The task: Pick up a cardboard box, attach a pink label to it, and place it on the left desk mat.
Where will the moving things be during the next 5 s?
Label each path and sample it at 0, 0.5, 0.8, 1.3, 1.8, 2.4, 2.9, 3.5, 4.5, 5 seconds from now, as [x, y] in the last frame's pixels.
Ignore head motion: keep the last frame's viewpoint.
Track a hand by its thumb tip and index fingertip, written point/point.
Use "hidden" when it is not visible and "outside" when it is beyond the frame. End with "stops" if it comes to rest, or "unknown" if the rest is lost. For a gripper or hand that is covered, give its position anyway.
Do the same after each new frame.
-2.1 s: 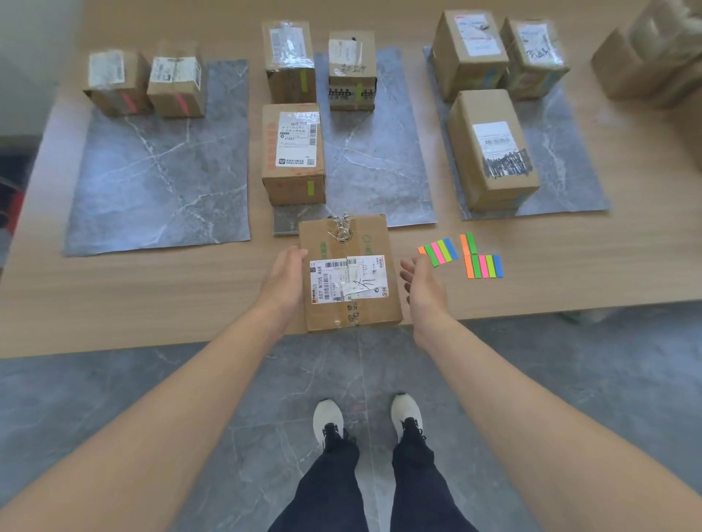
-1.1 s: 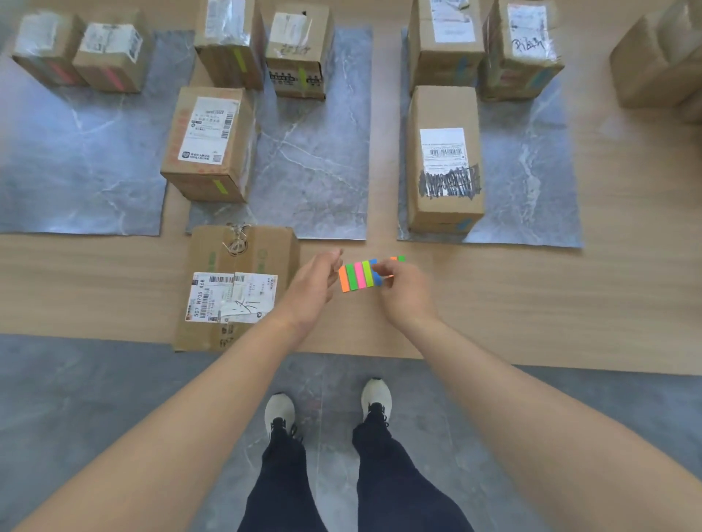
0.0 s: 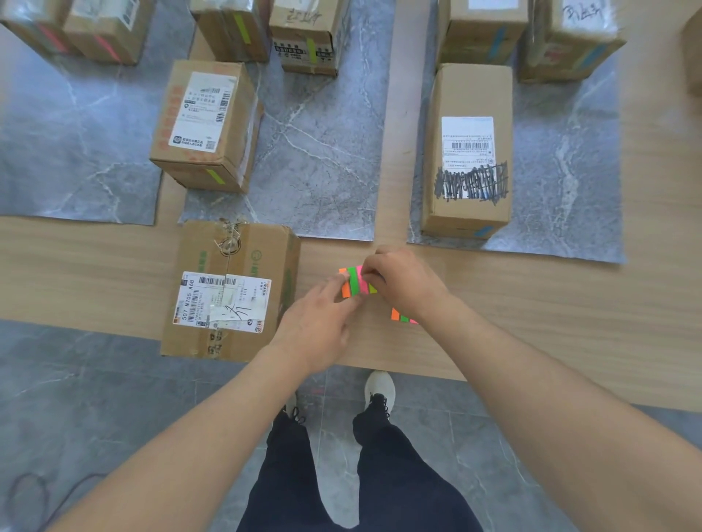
wide cardboard box with twine and tape: [230, 291] [230, 291] [230, 291] [230, 291] [221, 307] [224, 304] [222, 310] [216, 312] outside outside
pink sticky label: [362, 277] [351, 241] [319, 266] [204, 373] [222, 410] [245, 399] [249, 382] [243, 383] outside outside
left hand: [340, 321]/[366, 287] [342, 260]/[347, 264] [330, 262]/[330, 273] [213, 353]/[212, 371] [225, 388]/[231, 396] [247, 377]/[255, 393] [256, 367]/[253, 394] [121, 354]/[153, 335] outside outside
right hand: [369, 273]/[367, 276] [368, 251]/[367, 244] [346, 277]/[344, 273] [295, 373]/[278, 341] [276, 393]/[240, 351] [276, 377]/[248, 358] [272, 378]/[250, 363] [239, 343]/[259, 315] outside outside

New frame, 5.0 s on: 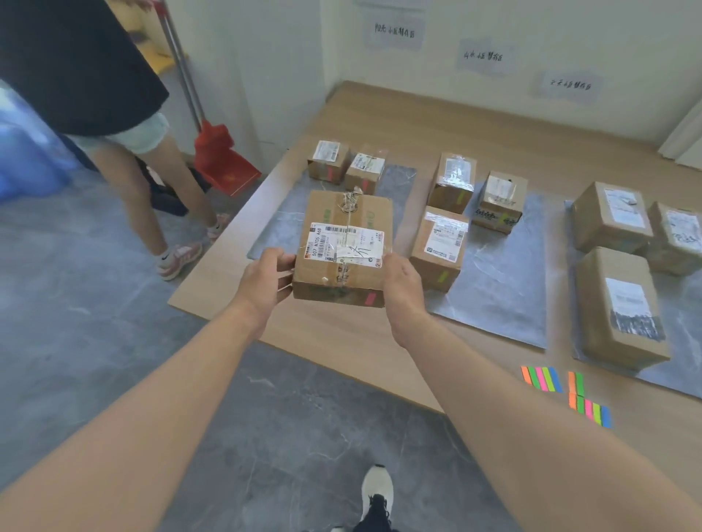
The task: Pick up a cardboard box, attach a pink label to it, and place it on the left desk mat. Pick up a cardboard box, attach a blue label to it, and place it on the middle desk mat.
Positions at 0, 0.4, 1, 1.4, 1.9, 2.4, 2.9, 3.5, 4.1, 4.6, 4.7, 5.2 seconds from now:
wide cardboard box with twine and tape: [343, 248] [295, 206] [284, 199] [291, 194] [298, 198] [298, 198] [298, 198] [298, 198] hidden hidden hidden hidden
pink sticky label: [370, 298] [321, 253] [299, 242] [303, 238] [304, 240] [304, 240] [304, 240] hidden hidden hidden hidden hidden
left hand: [281, 252]/[307, 259] [241, 213]/[261, 219] [249, 196]/[260, 201] [255, 195]/[268, 199] [249, 136]/[262, 143] [257, 40]/[286, 62] outside/[396, 4] [701, 52]/[690, 101] outside outside outside outside
right hand: [392, 257]/[377, 258] [337, 217]/[324, 222] [322, 204]/[307, 217] [325, 203]/[311, 208] [325, 155]/[326, 167] [346, 72]/[336, 90] outside/[476, 50] outside outside outside outside outside

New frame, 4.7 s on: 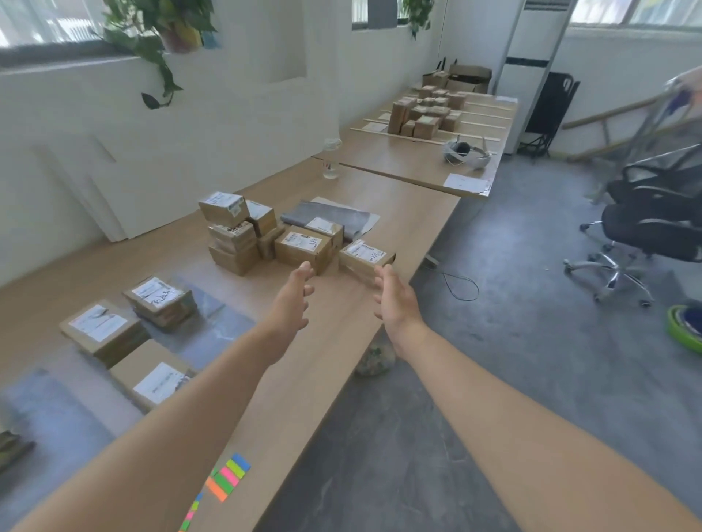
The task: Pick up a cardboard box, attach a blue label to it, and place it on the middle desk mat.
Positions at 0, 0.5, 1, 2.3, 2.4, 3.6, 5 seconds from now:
cardboard box marked 100291: [365, 260] [365, 260] [365, 262] [339, 221] [334, 208] [223, 200] outside
left hand: [307, 265]/[314, 269] [343, 231]/[344, 240] [351, 229]/[349, 241] [336, 192]/[342, 203] [335, 177]/[339, 191] [197, 182]/[212, 191] outside
right hand: [387, 266]/[374, 265] [393, 237]/[382, 238] [391, 228]/[381, 233] [373, 185]/[373, 196] [370, 173]/[369, 186] [271, 166]/[265, 183] outside

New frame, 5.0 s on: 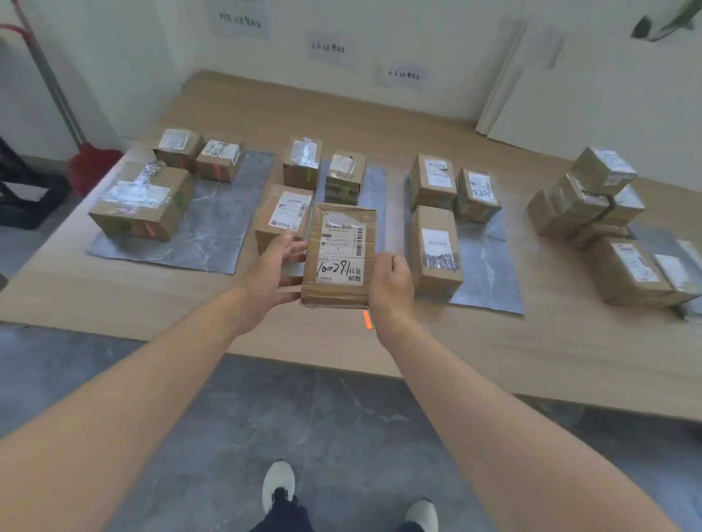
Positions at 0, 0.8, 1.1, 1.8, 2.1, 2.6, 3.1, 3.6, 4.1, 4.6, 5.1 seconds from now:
cardboard box marked 100291: [340, 256] [299, 308] stops
blue sticky label: hidden [389, 316] [389, 316] [389, 316] [389, 316] [389, 316] [389, 313] [390, 313] [393, 311] [396, 297] [395, 292]
left hand: [290, 228]/[314, 245] [253, 285]/[272, 297] [255, 280]/[274, 291] [337, 258]/[353, 271] [361, 274]/[375, 286] [385, 292]/[389, 305] [392, 308]/[385, 326] [385, 328]/[383, 329] [390, 333]/[393, 317] [391, 333]/[392, 319] [391, 321]/[390, 319]
right hand: [384, 259]/[379, 273] [319, 308]/[309, 301] [320, 302]/[315, 299] [389, 313]/[387, 305] [401, 317]/[397, 305] [395, 323]/[391, 317] [393, 318]/[389, 314] [396, 315]/[392, 317] [400, 306]/[396, 308] [404, 292]/[400, 295] [401, 298]/[400, 295]

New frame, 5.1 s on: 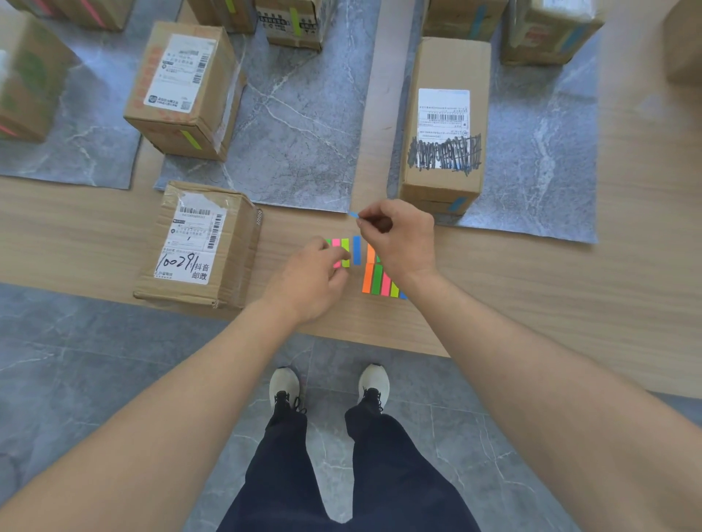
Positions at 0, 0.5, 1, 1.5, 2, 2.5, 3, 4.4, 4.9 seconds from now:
cardboard box marked 100291: [199, 247] [199, 247] [199, 247] [192, 252] [195, 249] [194, 253] [184, 247] outside outside
blue sticky label: [354, 215] [280, 220] [158, 302] [181, 336] [193, 330] [190, 318] [173, 319] hidden outside
left hand: [342, 264]/[348, 257] [272, 224]/[274, 232] [154, 282]/[150, 291] [178, 329]/[179, 333] [193, 312]/[187, 329] [108, 305]/[116, 301] [78, 269]/[122, 271] unknown
right hand: [364, 224]/[363, 220] [295, 233]/[296, 229] [214, 303]/[202, 276] [231, 343]/[201, 284] [235, 335]/[204, 284] [209, 311]/[208, 275] [196, 281]/[184, 282] unknown

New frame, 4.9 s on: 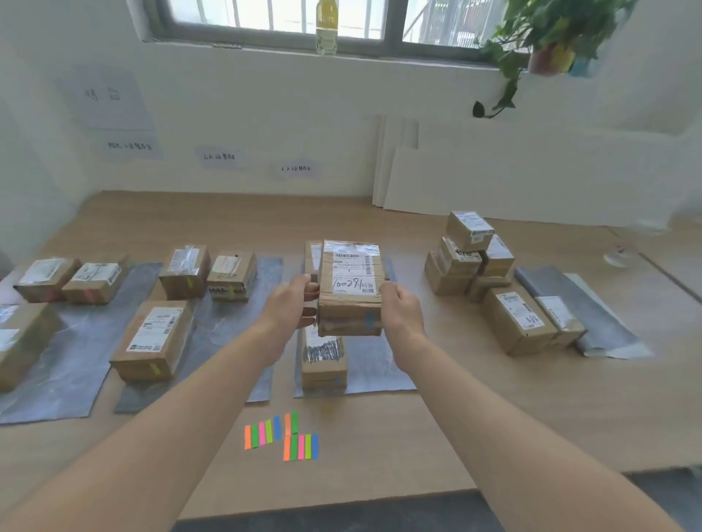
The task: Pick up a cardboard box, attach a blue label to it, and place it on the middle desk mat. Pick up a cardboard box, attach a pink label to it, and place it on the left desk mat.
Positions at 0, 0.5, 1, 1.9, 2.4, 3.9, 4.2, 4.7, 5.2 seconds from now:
cardboard box marked 100291: [351, 287] [387, 291] [391, 324] [392, 344] stops
blue sticky label: [369, 320] [402, 323] [408, 349] [406, 363] [406, 363] hidden hidden hidden hidden
left hand: [306, 276]/[322, 292] [358, 287]/[373, 293] [377, 322]/[383, 332] [381, 287]/[376, 295] [407, 214]/[397, 220] [501, 205]/[495, 215] [502, 208]/[495, 218] [482, 216]/[477, 225] [469, 223]/[465, 233]
right hand: [384, 285]/[372, 298] [417, 292]/[413, 300] [417, 322]/[416, 330] [427, 298]/[422, 308] [444, 229]/[430, 242] [542, 227]/[524, 235] [540, 229]/[525, 239] [518, 227]/[507, 228] [496, 232]/[492, 232]

